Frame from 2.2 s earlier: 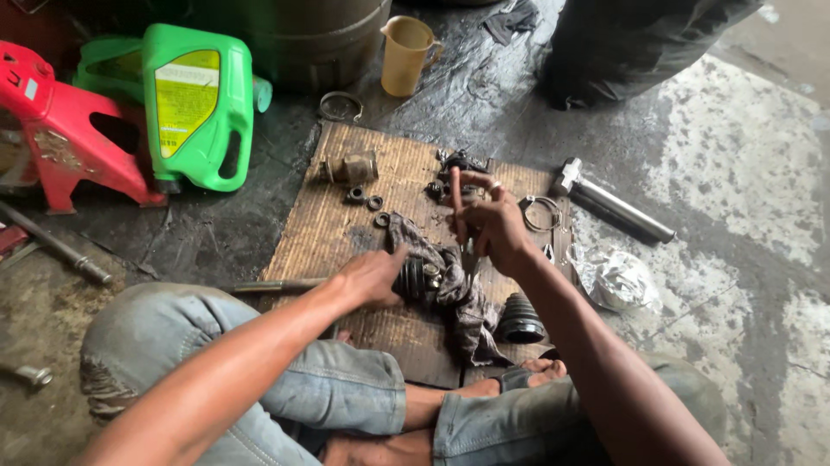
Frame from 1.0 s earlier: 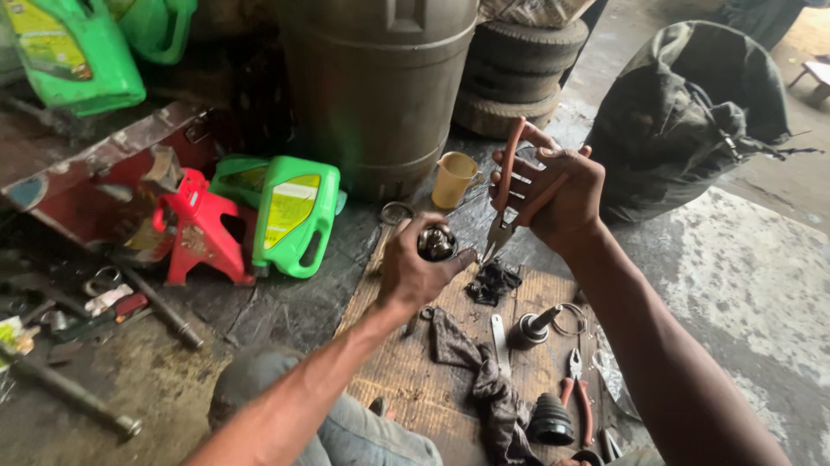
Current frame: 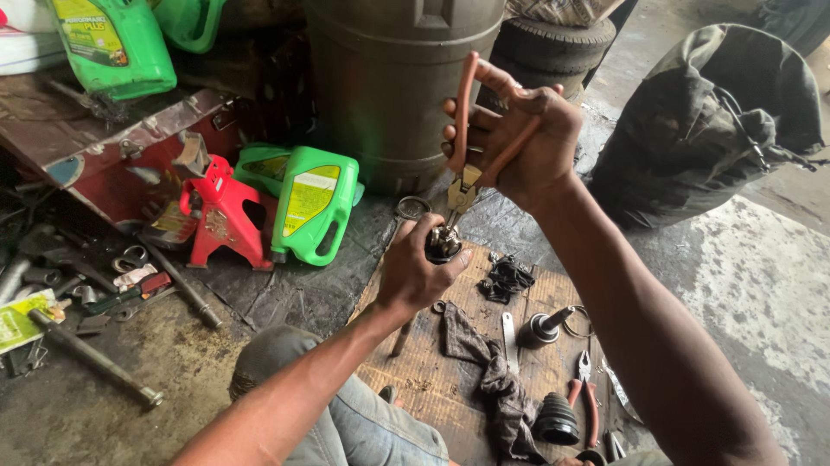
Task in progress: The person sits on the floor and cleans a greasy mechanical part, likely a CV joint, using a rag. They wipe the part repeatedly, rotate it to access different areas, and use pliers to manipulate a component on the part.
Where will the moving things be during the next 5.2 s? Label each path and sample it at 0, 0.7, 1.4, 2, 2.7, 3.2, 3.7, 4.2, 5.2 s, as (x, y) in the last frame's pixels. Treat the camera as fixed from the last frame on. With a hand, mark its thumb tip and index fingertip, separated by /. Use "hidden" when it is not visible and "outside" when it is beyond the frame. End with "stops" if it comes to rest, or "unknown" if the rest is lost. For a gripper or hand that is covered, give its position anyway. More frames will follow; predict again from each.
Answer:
axle shaft with black rubber boot: (440, 254) (442, 256) (446, 255) (452, 263) (404, 249) (405, 249) (415, 255) (411, 258) (353, 222)
red-handled circlip pliers: (469, 171) (467, 175) (467, 177) (478, 158) (503, 278) (495, 293) (485, 304) (475, 305) (416, 261)
metal tripod joint spider: (445, 239) (446, 240) (452, 240) (457, 247) (409, 222) (411, 222) (424, 232) (419, 222) (341, 185)
left hand: (463, 258)/(439, 225) (466, 260)/(441, 229) (472, 259)/(444, 221) (474, 263)/(453, 238) (428, 243)/(422, 232) (430, 246)/(425, 238) (445, 259)/(438, 242) (450, 277)/(434, 265) (388, 237)/(382, 233)
right hand: (522, 95)/(470, 65) (512, 103)/(461, 71) (506, 113)/(468, 64) (529, 78)/(503, 33) (508, 237)/(496, 250) (511, 238)/(490, 258) (465, 250)/(470, 270) (468, 237)/(460, 236) (424, 313)/(427, 317)

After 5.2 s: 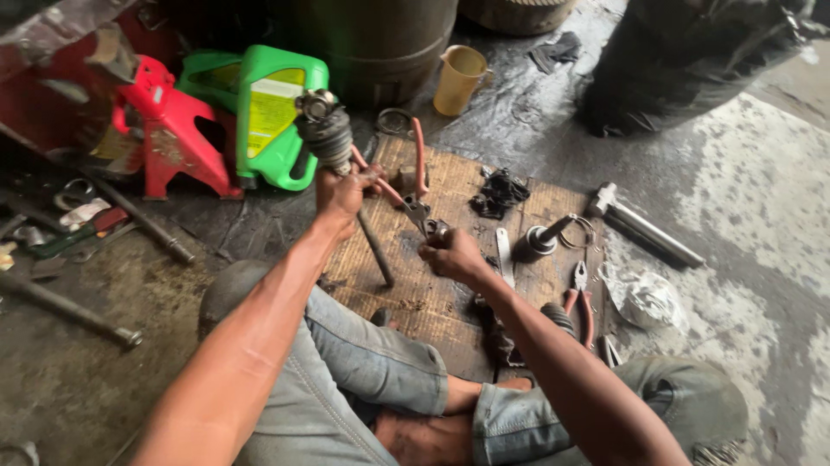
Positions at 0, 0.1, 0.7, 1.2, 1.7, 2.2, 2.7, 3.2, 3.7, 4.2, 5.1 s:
axle shaft with black rubber boot: (335, 153) (331, 154) (404, 167) (412, 230) (414, 231) (418, 234) (408, 228) (411, 229) (414, 233) (422, 232) (428, 240)
red-handled circlip pliers: (410, 194) (411, 198) (427, 241) (454, 298) (456, 317) stops
greasy gray rag: (499, 330) (499, 330) (499, 330) (499, 330) (499, 330) (499, 330) (499, 330) (493, 285) (509, 256) (513, 243) (491, 282)
metal tripod joint spider: (315, 106) (314, 106) (417, 127) (455, 233) (452, 231) (471, 233) (516, 257) (558, 280) stops
left hand: (375, 169)/(369, 165) (377, 167)/(371, 167) (431, 199)/(432, 188) (396, 244)/(390, 235) (396, 247)/(403, 236) (401, 249)/(400, 239) (391, 241)/(407, 219) (391, 243)/(400, 227) (421, 268)/(419, 239) (425, 266)/(445, 217) (420, 264)/(438, 235)
right hand: (420, 252)/(423, 256) (447, 254)/(447, 255) (517, 239)/(510, 218) (476, 275)/(469, 270) (462, 273)/(464, 245) (470, 248)/(465, 226) (527, 260)/(522, 256) (462, 266)/(476, 250) (511, 228)/(502, 217) (504, 226)/(491, 210) (451, 277)/(450, 270)

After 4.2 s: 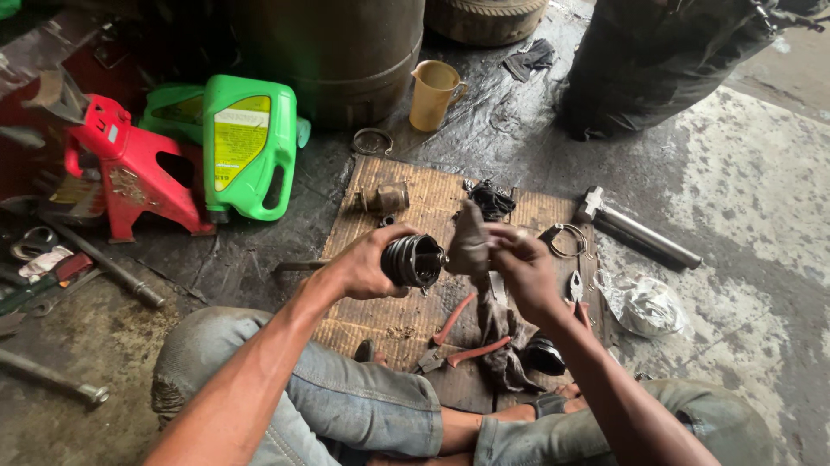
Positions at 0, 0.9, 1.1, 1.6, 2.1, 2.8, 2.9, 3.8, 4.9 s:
axle shaft with black rubber boot: (399, 260) (407, 267) (408, 266) (416, 290) (417, 262) (404, 246) (403, 247) (415, 262) (412, 256)
greasy gray rag: (488, 291) (466, 321) (459, 325) (477, 337) (461, 313) (461, 285) (459, 282) (428, 279) (439, 270)
left hand: (404, 298)/(423, 242) (400, 294)/(417, 260) (417, 282)/(425, 243) (394, 318)/(426, 274) (411, 257)/(436, 211) (428, 261)/(405, 184) (427, 272)/(416, 199) (425, 281)/(426, 259) (413, 276)/(419, 251)
right hand: (485, 250)/(470, 233) (433, 306)/(433, 299) (423, 307)/(417, 301) (438, 318)/(441, 308) (442, 303)/(427, 287) (498, 273)/(493, 262) (496, 273)/(486, 263) (441, 298)/(433, 255) (455, 275)/(448, 260)

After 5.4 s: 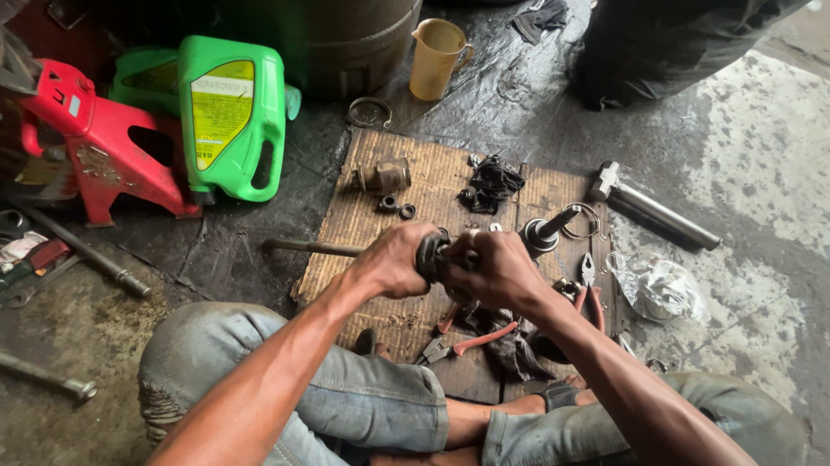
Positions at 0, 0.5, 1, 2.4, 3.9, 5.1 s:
axle shaft with black rubber boot: (425, 256) (427, 262) (413, 256) (418, 266) (422, 280) (408, 237)
greasy gray rag: (482, 315) (484, 323) (512, 299) (479, 317) (463, 312) (474, 294)
left hand: (423, 277)/(432, 250) (424, 280)/(435, 250) (407, 280)/(417, 244) (432, 300)/(433, 262) (410, 317)/(435, 282) (429, 238)/(426, 214)
right hand: (454, 268)/(450, 256) (444, 275)/(438, 259) (511, 251)/(503, 238) (460, 310)/(440, 270) (457, 326)/(443, 301) (502, 288)/(474, 271)

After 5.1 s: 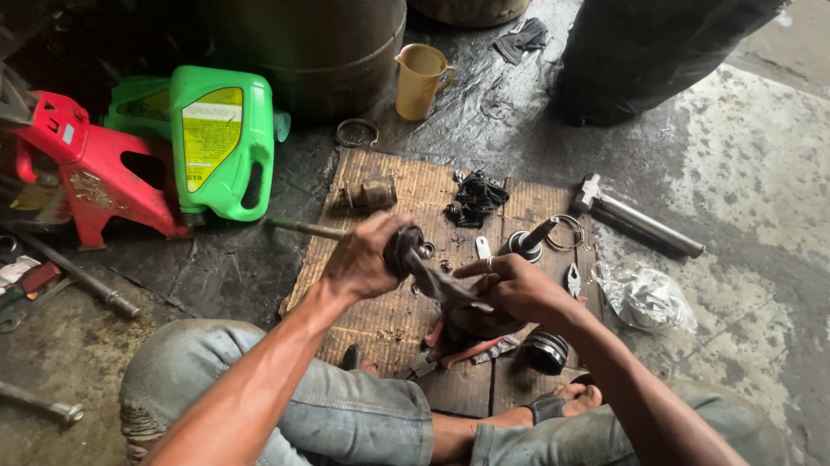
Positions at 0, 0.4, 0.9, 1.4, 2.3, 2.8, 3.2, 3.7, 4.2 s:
axle shaft with black rubber boot: (393, 249) (395, 246) (389, 246) (402, 242) (407, 241) (411, 252) (420, 265) (411, 246) (413, 253)
greasy gray rag: (460, 304) (472, 314) (472, 308) (439, 281) (461, 284) (451, 301) (439, 307) (434, 284) (424, 298)
left hand: (414, 250)/(410, 226) (416, 261)/(410, 227) (410, 267)/(408, 227) (422, 262)/(421, 226) (429, 261)/(428, 228) (415, 270)/(426, 232) (419, 270)/(434, 239) (416, 269)/(429, 234) (427, 262)/(426, 232)
right hand: (488, 298)/(460, 281) (491, 282)/(460, 272) (484, 295)/(478, 285) (439, 293)/(439, 284) (459, 248)/(454, 237) (440, 284)/(439, 278) (432, 276)/(426, 296) (430, 289)/(429, 287) (426, 277)/(418, 286)

